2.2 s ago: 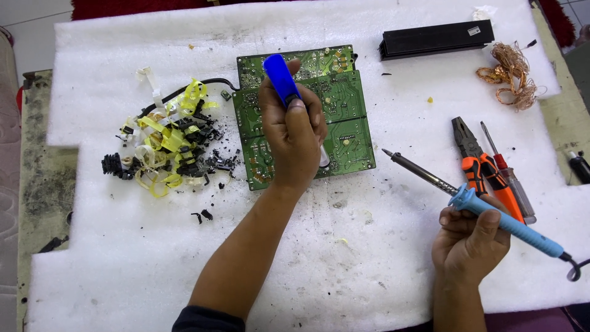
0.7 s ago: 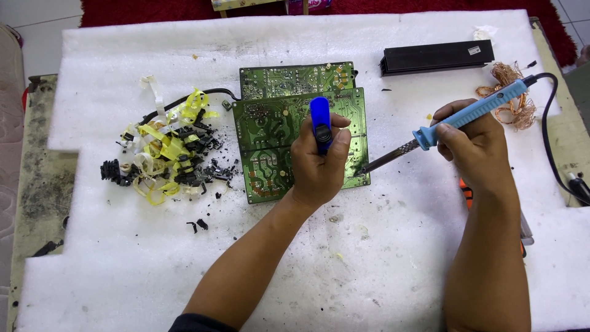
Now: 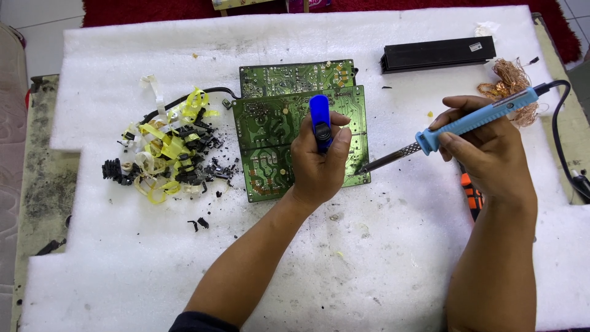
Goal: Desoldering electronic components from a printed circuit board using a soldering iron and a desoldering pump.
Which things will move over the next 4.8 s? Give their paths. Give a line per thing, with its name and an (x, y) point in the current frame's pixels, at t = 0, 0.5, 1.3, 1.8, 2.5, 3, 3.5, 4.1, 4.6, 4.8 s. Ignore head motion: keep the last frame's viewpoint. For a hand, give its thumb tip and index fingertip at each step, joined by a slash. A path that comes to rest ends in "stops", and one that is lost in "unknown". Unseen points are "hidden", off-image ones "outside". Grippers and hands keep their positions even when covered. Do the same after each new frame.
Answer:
blue desoldering pump: (323, 133) (324, 134) (315, 131) (324, 136) (302, 139) (304, 125) (324, 141) (325, 142) (326, 128) (325, 122)
light blue soldering iron: (435, 138) (431, 137) (426, 141) (434, 139) (461, 123) (448, 130) (440, 134) (437, 137) stops
left hand: (344, 132)/(344, 124) (347, 133)/(345, 125) (334, 131)/(336, 122) (347, 138)/(341, 118) (270, 135)/(321, 155) (314, 121)/(320, 104) (339, 139)/(347, 129) (343, 139)/(348, 128) (345, 131)/(342, 117) (345, 122)/(336, 92)
right hand: (441, 136)/(446, 103) (437, 135)/(439, 100) (423, 138)/(437, 125) (433, 137)/(441, 125) (471, 103)/(472, 106) (454, 110)/(454, 113) (446, 116)/(446, 114) (443, 127)/(440, 120) (442, 134)/(439, 128) (442, 133)/(439, 129)

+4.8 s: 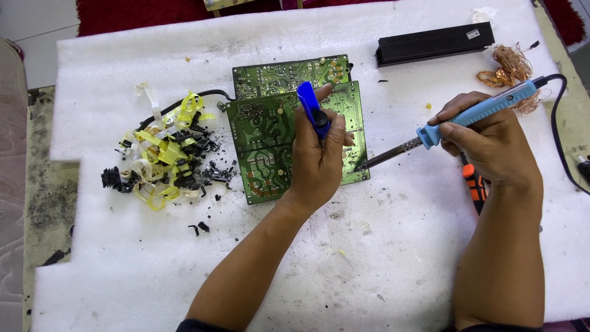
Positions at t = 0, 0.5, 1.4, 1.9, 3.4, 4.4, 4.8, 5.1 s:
blue desoldering pump: (319, 121) (320, 128) (322, 132) (304, 120) (317, 140) (322, 139) (324, 139) (341, 143)
light blue soldering iron: (436, 133) (438, 132) (475, 110) (453, 124) (435, 139) (435, 142) (444, 133) (459, 123)
left hand: (339, 121)/(329, 90) (342, 127)/(327, 98) (346, 135)/(343, 116) (313, 119)/(315, 95) (332, 136)/(339, 127) (345, 144)/(340, 122) (346, 142)/(342, 123) (358, 147)/(354, 127)
right hand: (440, 126)/(437, 122) (442, 126)/(437, 122) (489, 97)/(488, 94) (464, 108)/(461, 104) (440, 133)/(440, 122) (444, 143)/(442, 129) (452, 124)/(451, 116) (471, 111)/(475, 105)

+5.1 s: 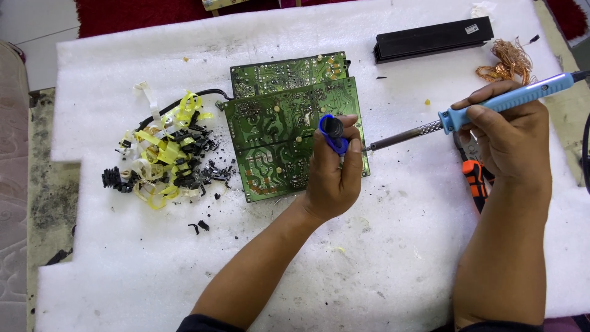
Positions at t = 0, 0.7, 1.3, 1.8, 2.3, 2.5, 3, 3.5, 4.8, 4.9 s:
blue desoldering pump: (337, 140) (293, 120) (309, 137) (314, 142) (317, 142) (321, 132) (314, 119) (316, 126) (344, 143) (323, 135)
light blue soldering iron: (456, 119) (449, 124) (443, 128) (439, 129) (437, 130) (436, 132) (434, 138) (433, 137) (457, 125) (456, 126)
left hand: (354, 144)/(351, 124) (302, 122)/(300, 92) (321, 135)/(333, 127) (328, 140)/(336, 128) (337, 139)/(335, 127) (338, 133)/(340, 120) (336, 117)/(321, 88) (339, 124)/(318, 97) (366, 147)/(365, 123) (349, 141)/(350, 120)
right hand: (469, 107)/(472, 101) (461, 109)/(460, 102) (453, 115)/(452, 107) (448, 116)/(445, 107) (446, 121)/(441, 112) (443, 124)/(441, 115) (443, 136)/(442, 120) (441, 133)/(441, 117) (469, 113)/(474, 105) (469, 114)/(473, 106)

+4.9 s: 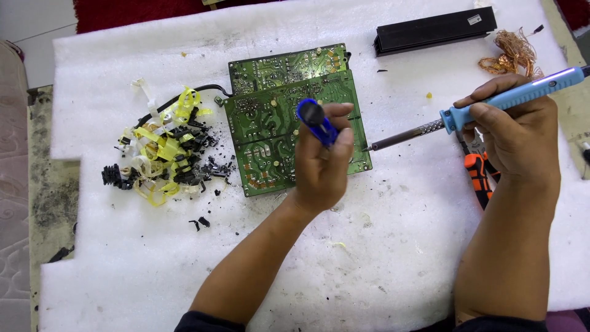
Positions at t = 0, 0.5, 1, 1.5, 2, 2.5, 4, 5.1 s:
blue desoldering pump: (323, 129) (298, 116) (301, 119) (304, 121) (311, 124) (315, 113) (318, 119) (282, 111)
light blue soldering iron: (458, 118) (447, 124) (443, 125) (438, 127) (436, 130) (436, 136) (458, 124) (497, 103)
left hand: (348, 135)/(349, 114) (308, 116)/(314, 98) (308, 115)/(328, 115) (316, 118)/(331, 116) (330, 126)/(333, 115) (335, 118)/(331, 108) (341, 121)/(333, 100) (288, 109)/(304, 96)
right hand: (471, 106)/(475, 97) (459, 113)/(462, 104) (454, 113)/(458, 105) (448, 116)/(450, 108) (444, 123)/(449, 111) (445, 134)/(445, 119) (470, 114)/(471, 101) (536, 87)/(540, 92)

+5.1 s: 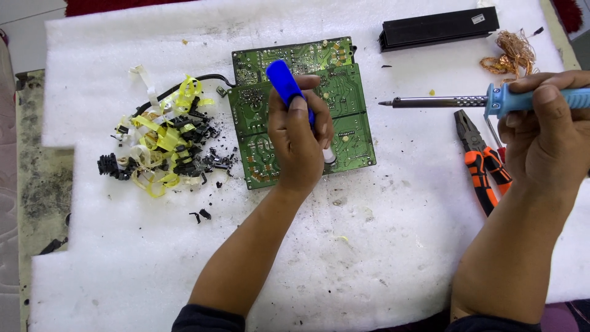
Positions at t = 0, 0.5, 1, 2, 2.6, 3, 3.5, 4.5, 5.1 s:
blue desoldering pump: (295, 101) (322, 117) (321, 112) (322, 112) (325, 113) (325, 114) (318, 110) (320, 107) (296, 101)
light blue soldering iron: (504, 101) (460, 192) (443, 204) (437, 203) (430, 208) (438, 199) (434, 201) (457, 197) (451, 200)
left hand: (302, 99)/(318, 87) (331, 117)/(347, 114) (334, 112)/(345, 108) (335, 113)/(346, 109) (339, 115)/(348, 110) (346, 113)/(349, 109) (342, 116)/(338, 95) (339, 115)/(343, 95) (307, 103)/(311, 85)
right hand: (543, 86)/(546, 91) (481, 189)/(494, 191) (466, 205)/(478, 209) (458, 206)/(472, 208) (448, 209)/(460, 213) (457, 200)/(467, 201) (449, 204)/(465, 201) (479, 202)/(495, 197) (473, 205)/(487, 200)

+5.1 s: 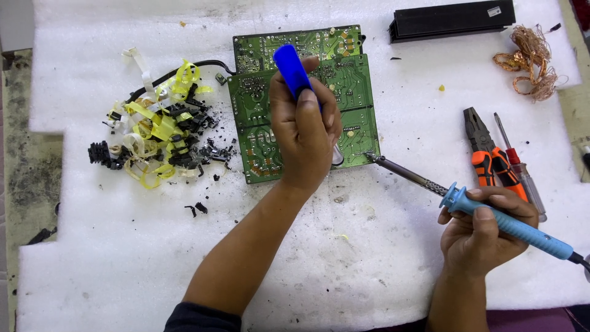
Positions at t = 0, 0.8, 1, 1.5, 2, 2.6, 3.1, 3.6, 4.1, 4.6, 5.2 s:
blue desoldering pump: (302, 91) (334, 113) (335, 113) (337, 114) (346, 96) (334, 95) (335, 96) (350, 98) (312, 105) (315, 104) (330, 111)
light blue soldering iron: (459, 201) (448, 203) (447, 202) (443, 205) (437, 206) (439, 205) (443, 201) (474, 198) (467, 200) (457, 203) (445, 207)
left hand: (315, 94)/(319, 75) (344, 117)/(361, 108) (344, 118)/(361, 108) (345, 118)/(364, 108) (362, 106)/(363, 84) (354, 97)/(348, 67) (354, 100)/(347, 69) (369, 110)/(367, 78) (297, 91)/(335, 123) (324, 104)/(344, 101) (342, 116)/(359, 110)
right hand: (482, 207)/(497, 203) (469, 208)/(488, 206) (469, 208)/(486, 207) (463, 206)/(475, 206) (451, 207)/(462, 208) (451, 207)/(463, 206) (457, 200)/(470, 201) (505, 200)/(508, 201) (497, 203)/(502, 204) (485, 209)/(497, 209) (467, 209)/(478, 210)

